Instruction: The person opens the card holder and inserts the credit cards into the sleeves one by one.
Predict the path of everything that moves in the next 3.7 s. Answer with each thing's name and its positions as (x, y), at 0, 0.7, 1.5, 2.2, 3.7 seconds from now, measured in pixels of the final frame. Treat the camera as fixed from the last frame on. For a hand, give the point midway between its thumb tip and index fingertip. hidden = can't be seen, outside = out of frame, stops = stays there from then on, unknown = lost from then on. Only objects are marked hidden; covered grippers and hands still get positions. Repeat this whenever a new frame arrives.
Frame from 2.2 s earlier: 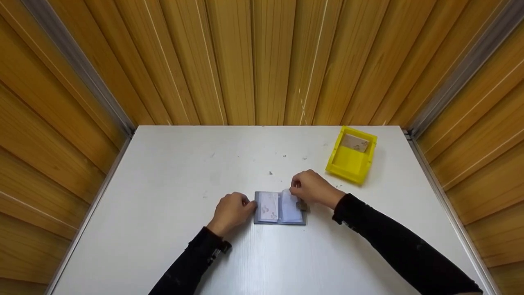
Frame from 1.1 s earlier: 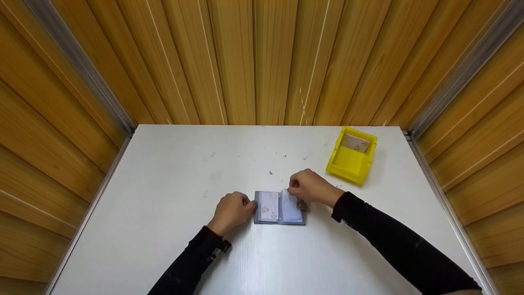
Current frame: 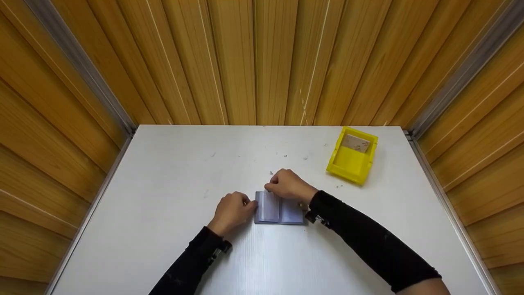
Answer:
right hand: (276, 194) (286, 195) (305, 192) (337, 166) (370, 144)

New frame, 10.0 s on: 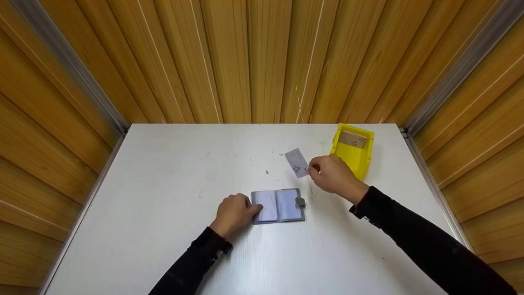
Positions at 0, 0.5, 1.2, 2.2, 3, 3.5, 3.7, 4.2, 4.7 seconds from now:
grey card holder with clear sleeves: (278, 206) (277, 209) (275, 209) (276, 209) (274, 214) (273, 216) (273, 216) (276, 217) (278, 208)
pale patterned credit card: (297, 163) (286, 191) (285, 201) (286, 202) (280, 204) (277, 204) (274, 204) (270, 205) (268, 205)
right hand: (312, 173) (302, 199) (305, 209) (306, 210) (297, 213) (294, 214) (293, 215) (287, 216) (284, 217)

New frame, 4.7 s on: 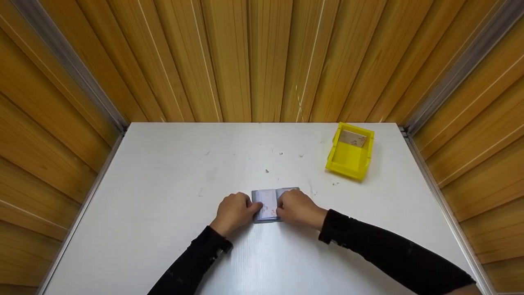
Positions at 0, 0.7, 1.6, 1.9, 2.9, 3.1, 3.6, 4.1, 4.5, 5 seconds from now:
right hand: (284, 216) (290, 197) (299, 196) (300, 197) (297, 191) (293, 190) (282, 188) (272, 191) (271, 190) (288, 176)

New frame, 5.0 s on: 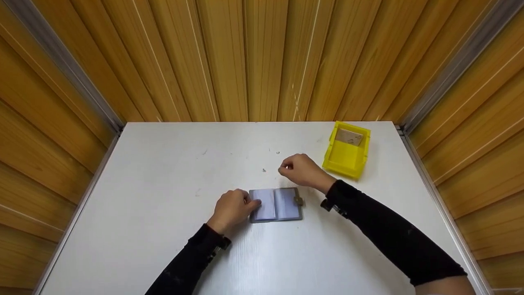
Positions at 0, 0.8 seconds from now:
right hand: (285, 175) (304, 167)

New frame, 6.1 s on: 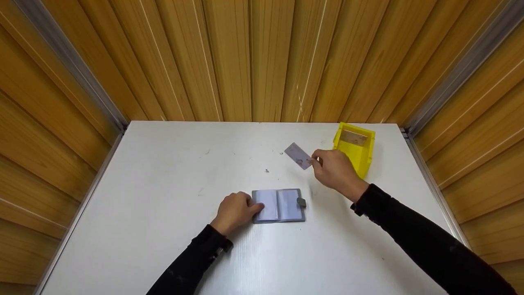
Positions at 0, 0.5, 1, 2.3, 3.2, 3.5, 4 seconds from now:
pale patterned credit card: (299, 156) (290, 184) (291, 196) stops
right hand: (316, 164) (305, 191) (307, 203) stops

